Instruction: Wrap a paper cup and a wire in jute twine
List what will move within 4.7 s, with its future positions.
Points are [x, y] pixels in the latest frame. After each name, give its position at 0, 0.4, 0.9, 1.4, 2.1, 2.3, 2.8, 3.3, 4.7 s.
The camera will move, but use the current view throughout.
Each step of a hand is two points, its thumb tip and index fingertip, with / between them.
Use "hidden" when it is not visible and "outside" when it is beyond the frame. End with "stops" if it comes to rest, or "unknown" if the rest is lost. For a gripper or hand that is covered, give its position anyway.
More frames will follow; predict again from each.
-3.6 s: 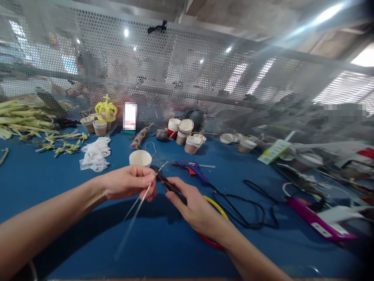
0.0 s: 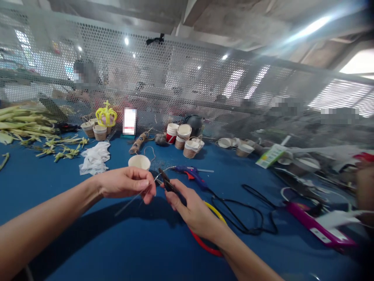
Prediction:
left hand: [152, 182]/[150, 193] [150, 180]/[144, 187] [151, 178]/[155, 188] [151, 180]/[143, 187] [151, 181]/[143, 186] [154, 183]/[144, 186] [155, 185]/[148, 193] [154, 181]/[154, 187] [153, 184]/[146, 188]
right hand: [166, 191]/[161, 189] [164, 190]/[162, 185] [164, 194]/[159, 187] [164, 193]/[161, 190] [163, 192]/[161, 189] [162, 196]/[159, 190] [164, 196]/[159, 191] [165, 193]/[160, 189] [163, 198]/[159, 192]

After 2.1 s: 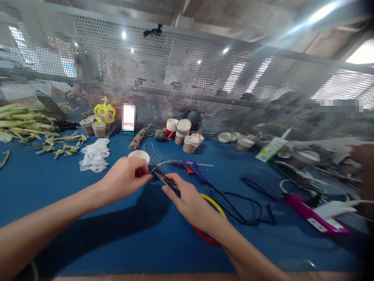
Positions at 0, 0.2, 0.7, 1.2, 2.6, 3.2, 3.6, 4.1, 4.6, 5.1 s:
thin twisted silver wire: [154, 169] [154, 170] [155, 174] [156, 170] [155, 170] [158, 168] [157, 166] [159, 168] stops
left hand: [150, 175]/[142, 180] [153, 177]/[143, 179] [153, 178]/[147, 186] [153, 173]/[152, 180] [151, 178]/[145, 182] [151, 170]/[150, 179] [150, 173]/[146, 179] [153, 174]/[149, 179] [154, 166]/[152, 177] [157, 176]/[146, 184]

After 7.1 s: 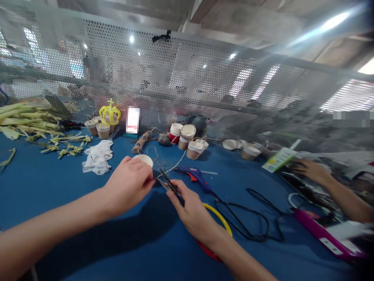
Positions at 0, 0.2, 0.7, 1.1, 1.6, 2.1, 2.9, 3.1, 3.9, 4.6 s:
left hand: [156, 180]/[149, 186] [158, 174]/[155, 184] [153, 173]/[149, 182] [157, 175]/[154, 185] [159, 177]/[152, 187] [159, 182]/[150, 188] [163, 186]/[152, 193] [155, 174]/[149, 182] [158, 183]/[154, 196] [157, 183]/[157, 183]

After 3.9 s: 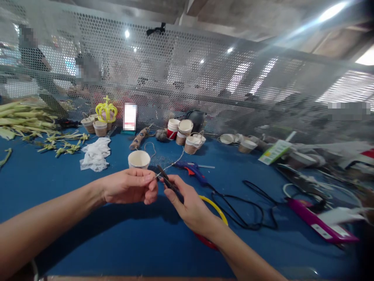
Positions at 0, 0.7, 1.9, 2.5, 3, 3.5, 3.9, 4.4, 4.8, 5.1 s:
thin twisted silver wire: [166, 169] [166, 169] [156, 171] [155, 170] [155, 171] [155, 173] [153, 170] [153, 173] [154, 169] [154, 168]
left hand: [153, 177]/[150, 190] [152, 177]/[153, 177] [156, 171]/[155, 179] [156, 169]/[152, 177] [157, 173]/[151, 179] [155, 173]/[154, 182] [152, 174]/[152, 180] [152, 176]/[151, 185] [152, 173]/[154, 179] [151, 173]/[153, 178]

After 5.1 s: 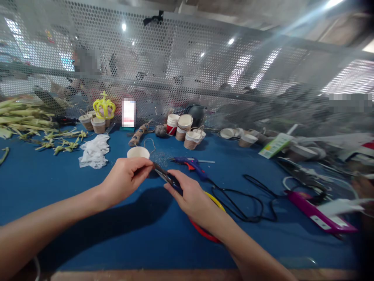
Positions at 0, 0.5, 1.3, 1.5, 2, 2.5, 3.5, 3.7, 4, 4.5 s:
thin twisted silver wire: [153, 164] [152, 168] [120, 171] [120, 171] [152, 166] [153, 164] [153, 166] [153, 166] [134, 183] [154, 167]

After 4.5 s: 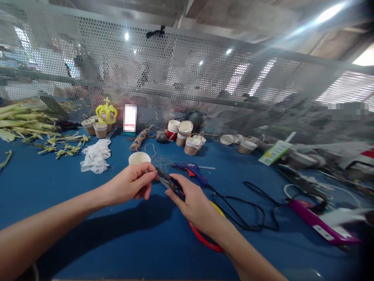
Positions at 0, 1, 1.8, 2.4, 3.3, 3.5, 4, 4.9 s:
thin twisted silver wire: [155, 173] [135, 175] [165, 167] [163, 181] [161, 188] [160, 189] [160, 189] [157, 194]
dark-handled pliers: [172, 183] hidden [171, 153] stops
left hand: [158, 173]/[155, 182] [141, 144]/[141, 149] [158, 173]/[153, 174] [158, 193]/[156, 196] [159, 197]/[156, 204] [159, 198]/[155, 205] [160, 199]/[156, 208] [161, 195]/[159, 206]

